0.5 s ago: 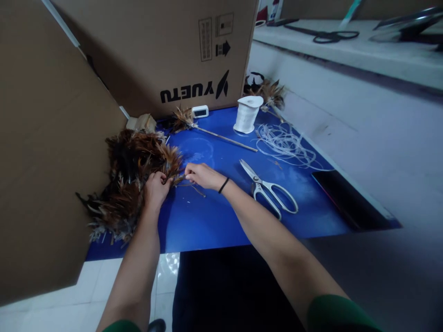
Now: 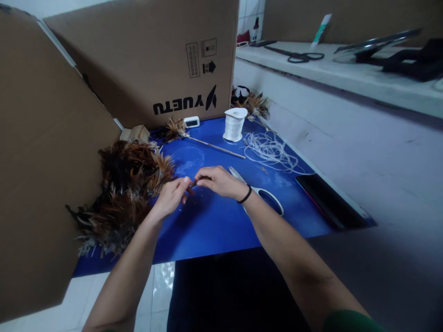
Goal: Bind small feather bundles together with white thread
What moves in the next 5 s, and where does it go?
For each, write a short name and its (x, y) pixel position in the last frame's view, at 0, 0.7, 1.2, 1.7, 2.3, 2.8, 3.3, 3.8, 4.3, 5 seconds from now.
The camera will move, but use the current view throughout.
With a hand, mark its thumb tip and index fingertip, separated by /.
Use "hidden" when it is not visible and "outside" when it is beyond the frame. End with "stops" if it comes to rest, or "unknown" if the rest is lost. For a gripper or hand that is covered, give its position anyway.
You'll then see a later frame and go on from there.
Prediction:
small brown feather bundle: (193, 184) (204, 165) (205, 168) (205, 168) (202, 178) (212, 175) (212, 174) (210, 171) (207, 170) (206, 170)
left hand: (189, 179)/(194, 189) (202, 177)/(205, 185) (206, 179)/(207, 185) (206, 180)/(207, 185) (194, 175)/(194, 179) (205, 181)/(206, 183) (208, 184)/(208, 191) stops
right hand: (198, 183)/(196, 186) (204, 176)/(205, 176) (205, 175)/(207, 179) (205, 176)/(207, 180) (209, 186)/(209, 187) (206, 182)/(209, 186) (204, 182)/(208, 188) (204, 180)/(210, 184) stops

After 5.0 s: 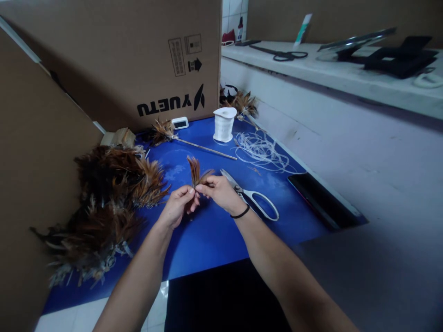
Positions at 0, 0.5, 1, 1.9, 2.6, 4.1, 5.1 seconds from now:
right hand: (195, 187)/(200, 191) (194, 192)/(198, 192) (195, 189)/(201, 186) (197, 183)/(200, 181) (197, 185)/(200, 182) (197, 186)/(196, 186) (199, 184)/(196, 187)

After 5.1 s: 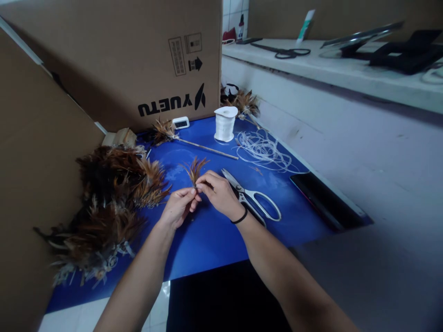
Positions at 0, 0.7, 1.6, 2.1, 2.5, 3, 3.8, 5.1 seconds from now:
left hand: (198, 189)/(199, 198) (195, 189)/(196, 193) (197, 191)/(198, 194) (193, 188)/(196, 189) (196, 190)/(198, 189) (195, 188)/(197, 192) stops
right hand: (200, 184)/(197, 188) (198, 185)/(198, 180) (196, 186)/(200, 190) (194, 186)/(198, 190) (199, 183)/(200, 190) (204, 176)/(206, 179) (198, 185)/(199, 185) (198, 185)/(200, 181)

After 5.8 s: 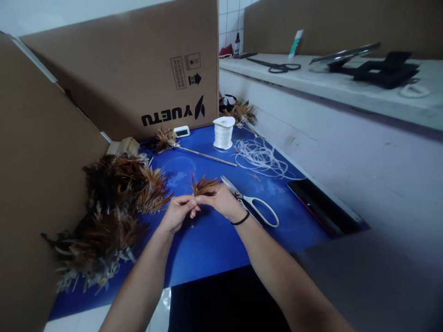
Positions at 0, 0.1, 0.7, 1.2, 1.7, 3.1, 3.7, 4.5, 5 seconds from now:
small brown feather bundle: (201, 188) (201, 188) (170, 174) (182, 176) (184, 175) (190, 167) (198, 174) (210, 195) (215, 182)
piece of white thread: hidden hidden hidden (264, 168) (278, 155) (206, 185) (211, 187) (212, 194) (210, 193)
left hand: (199, 201)/(199, 208) (198, 199)/(198, 207) (179, 188)/(178, 189) (187, 190)/(186, 190) (189, 189)/(187, 188) (197, 183)/(198, 186) (203, 188)/(204, 191) (207, 199)/(213, 205) (207, 193)/(209, 202)
right hand: (194, 199)/(197, 203) (195, 199)/(196, 198) (199, 204)/(191, 203) (266, 173)/(263, 171) (278, 154)/(272, 157) (210, 186)/(209, 188) (214, 188)/(213, 190) (215, 192)/(214, 196) (213, 193)/(213, 194)

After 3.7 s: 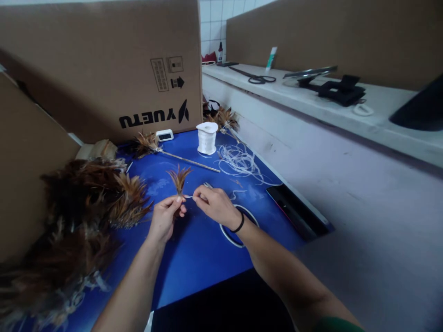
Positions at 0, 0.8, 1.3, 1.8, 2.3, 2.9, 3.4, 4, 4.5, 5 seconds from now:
small brown feather bundle: (179, 183) (192, 204) (197, 191) (201, 213) (185, 186) (188, 188) (186, 188) (188, 189) (186, 190) (182, 189)
piece of white thread: (192, 196) (194, 203) (191, 203) (198, 210) (189, 199) stops
left hand: (184, 198)/(186, 201) (189, 209)/(196, 214) (188, 204)/(190, 213) (194, 220)/(203, 223) (186, 201)/(189, 203) (190, 202)/(193, 203) (190, 202)/(191, 207) (193, 204)/(193, 207) (193, 203)/(190, 206) (188, 200)/(187, 203)
right hand: (196, 198)/(194, 199) (197, 202)/(196, 206) (194, 202)/(195, 204) (198, 203)/(197, 208) (192, 200)/(192, 202) stops

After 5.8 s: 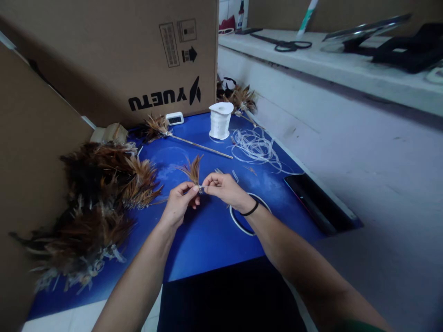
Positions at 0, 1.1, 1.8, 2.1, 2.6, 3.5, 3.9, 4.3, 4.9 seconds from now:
right hand: (203, 189)/(205, 189) (202, 187)/(203, 185) (210, 184)/(208, 183) (201, 186)/(201, 189) (206, 179)/(205, 178) (213, 177)/(205, 178) (204, 184)/(204, 184) (204, 184)/(202, 188) (204, 187)/(200, 190)

